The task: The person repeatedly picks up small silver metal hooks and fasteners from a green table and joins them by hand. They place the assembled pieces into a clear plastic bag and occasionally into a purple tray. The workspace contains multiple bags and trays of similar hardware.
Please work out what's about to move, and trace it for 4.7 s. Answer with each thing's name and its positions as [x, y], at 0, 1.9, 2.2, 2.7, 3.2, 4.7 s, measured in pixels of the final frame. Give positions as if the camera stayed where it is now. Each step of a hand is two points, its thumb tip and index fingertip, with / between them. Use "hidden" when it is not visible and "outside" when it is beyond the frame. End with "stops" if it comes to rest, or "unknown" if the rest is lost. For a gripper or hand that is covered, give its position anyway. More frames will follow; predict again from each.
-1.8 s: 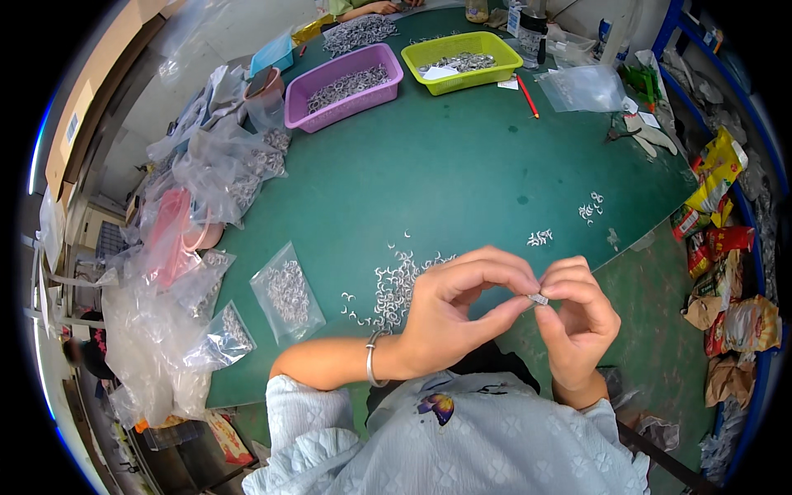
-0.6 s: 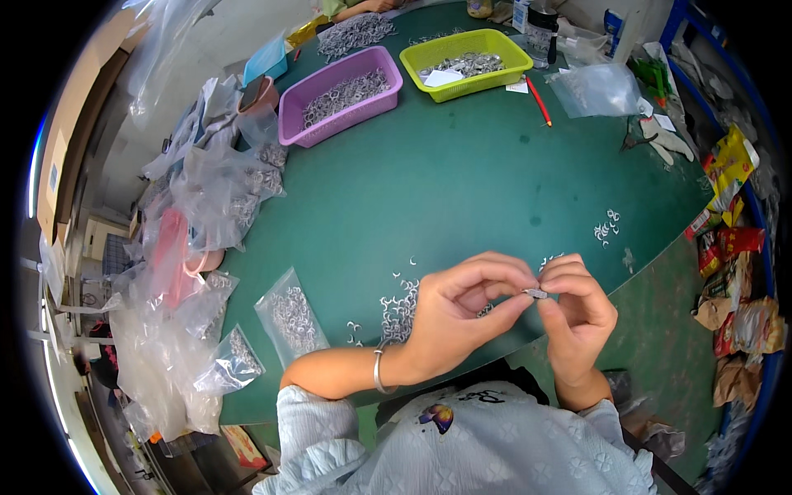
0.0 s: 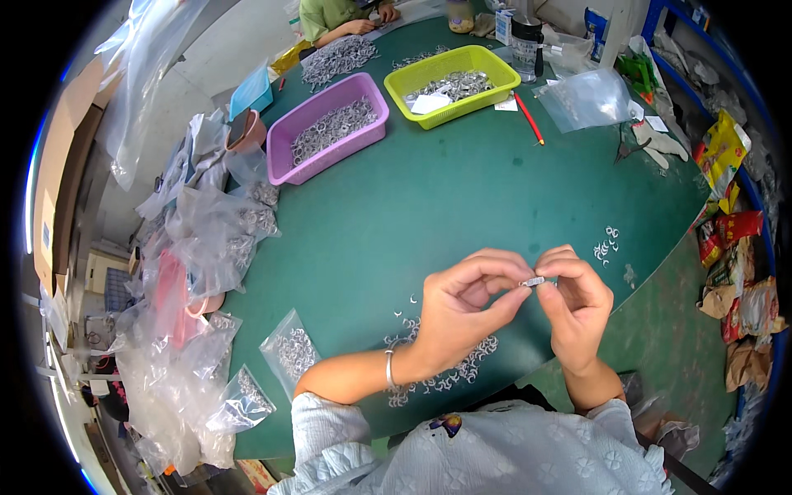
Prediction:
small silver metal clasp: [533, 281] [379, 69] hidden hidden hidden hidden
left hand: [520, 296]/[526, 275] [381, 71]/[380, 72] [399, 75]/[383, 75] unknown
right hand: [533, 288]/[539, 273] [491, 231]/[490, 223] [492, 227]/[490, 223] [475, 238]/[474, 235] [478, 365]/[480, 357] outside

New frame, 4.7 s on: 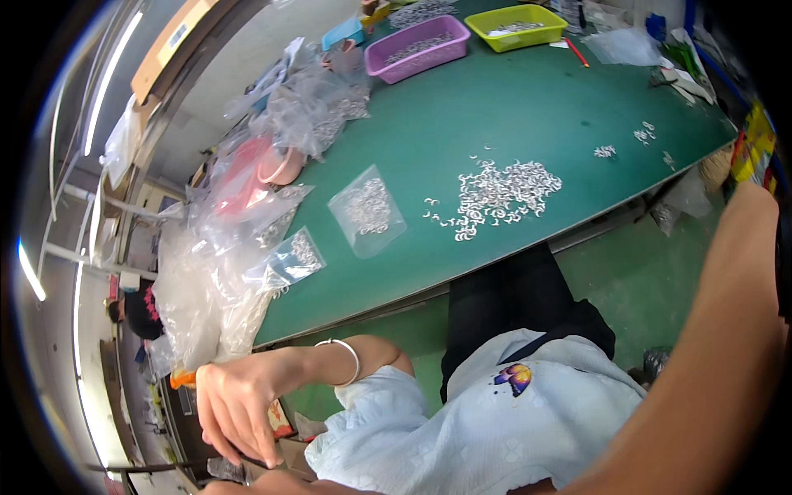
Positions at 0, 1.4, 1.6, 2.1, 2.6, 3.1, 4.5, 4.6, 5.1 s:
small silver curved hook: hidden hidden hidden hidden hidden [535, 180] [532, 226] stops
left hand: [204, 433]/[233, 453] [481, 250]/[449, 212] [491, 236]/[457, 197] [488, 194]/[473, 165] [500, 196]/[503, 171] [508, 250]/[511, 227] [522, 232]/[525, 222] stops
right hand: [349, 486]/[295, 471] [522, 227]/[531, 178] [508, 227]/[514, 180] [495, 180]/[487, 161] [540, 183]/[528, 171] [542, 181]/[540, 172] [532, 215]/[523, 229] [534, 211]/[524, 228] [529, 225]/[527, 222]

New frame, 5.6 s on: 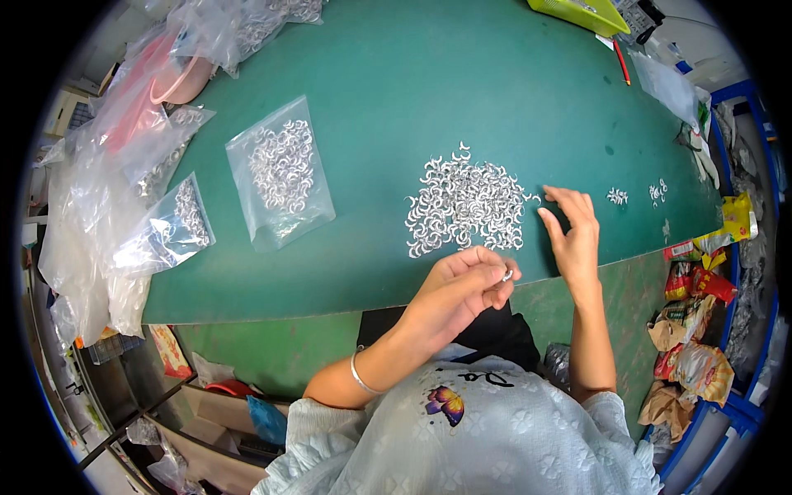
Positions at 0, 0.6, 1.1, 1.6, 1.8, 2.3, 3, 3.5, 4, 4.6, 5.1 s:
small silver curved hook: [536, 198] [549, 220] [558, 252] [568, 253] [551, 244] hidden hidden hidden hidden hidden hidden
small silver curved hook: hidden hidden hidden hidden hidden [529, 201] [527, 246] hidden hidden hidden hidden
small silver curved hook: hidden hidden hidden hidden hidden hidden hidden hidden hidden [536, 230] [532, 246]
left hand: [497, 264]/[503, 265] [513, 253]/[514, 231] [535, 267]/[538, 251] [546, 267]/[549, 255] [529, 252]/[529, 255] [510, 257]/[519, 251] [518, 246]/[520, 248] [505, 255]/[515, 258] [507, 261]/[517, 258] [521, 254]/[524, 239] [525, 255]/[527, 243]
right hand: [544, 209]/[548, 196] [542, 225]/[540, 216] [546, 258]/[547, 250] [556, 260]/[552, 259] [544, 240]/[542, 232] [535, 208]/[540, 205] [533, 248]/[534, 235] [521, 196]/[520, 179] [530, 202]/[536, 196] [540, 225]/[534, 220] [535, 249]/[535, 239]

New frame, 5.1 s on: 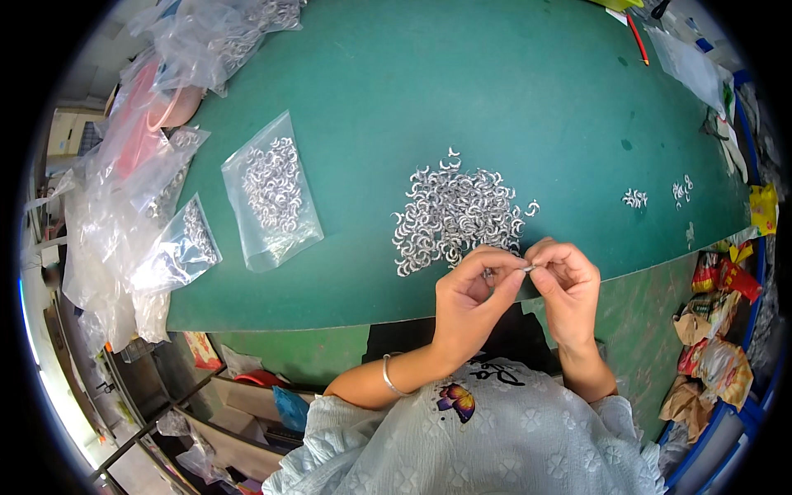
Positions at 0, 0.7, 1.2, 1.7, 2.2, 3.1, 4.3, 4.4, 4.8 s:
small silver curved hook: [535, 204] [535, 204] [554, 211] [530, 273] [536, 277] hidden hidden hidden hidden
small silver curved hook: [530, 213] [530, 213] [530, 213] [530, 213] [530, 213] [528, 272] hidden hidden hidden
small silver curved hook: hidden hidden hidden hidden hidden hidden hidden [515, 224] [532, 257]
handful of silver hooks: [488, 273] [488, 275] [496, 280] [494, 271] [499, 278] [488, 271] [488, 293] [485, 295] [484, 280]
left hand: [519, 277]/[521, 264] [510, 285]/[513, 276] [510, 284]/[517, 271] [526, 285]/[522, 259] [524, 285]/[525, 277] [516, 270]/[524, 264] [509, 296]/[517, 295] [508, 302]/[515, 299] [509, 287]/[512, 270]
right hand: [531, 270]/[531, 258] [544, 244]/[544, 230] [552, 219]/[552, 199] [536, 272]/[532, 261] [536, 275]/[535, 264] [533, 273]/[531, 257] [532, 233]/[534, 214] [524, 232]/[527, 217] [536, 258]/[528, 244]

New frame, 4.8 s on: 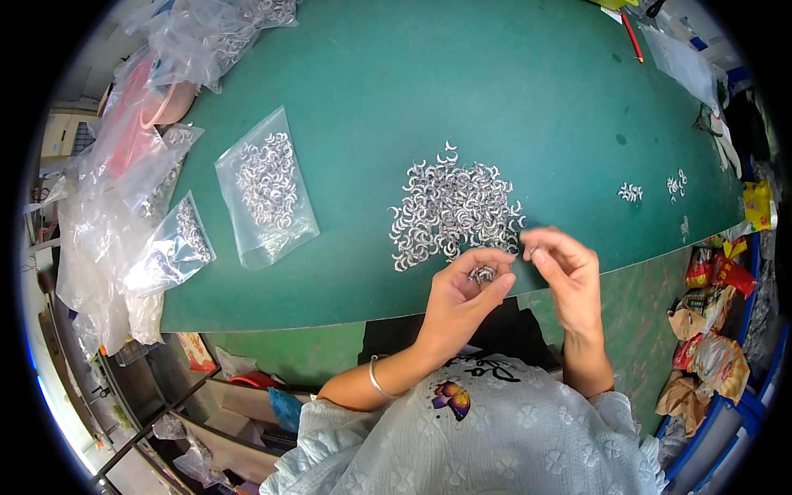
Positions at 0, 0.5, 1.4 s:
small silver curved hook: [531, 250] [524, 275] [495, 284]
left hand: [509, 280]/[511, 263] [515, 288]/[514, 268] [487, 278]/[486, 282]
right hand: [535, 251]/[527, 237] [530, 280]/[524, 267] [536, 234]/[536, 218]

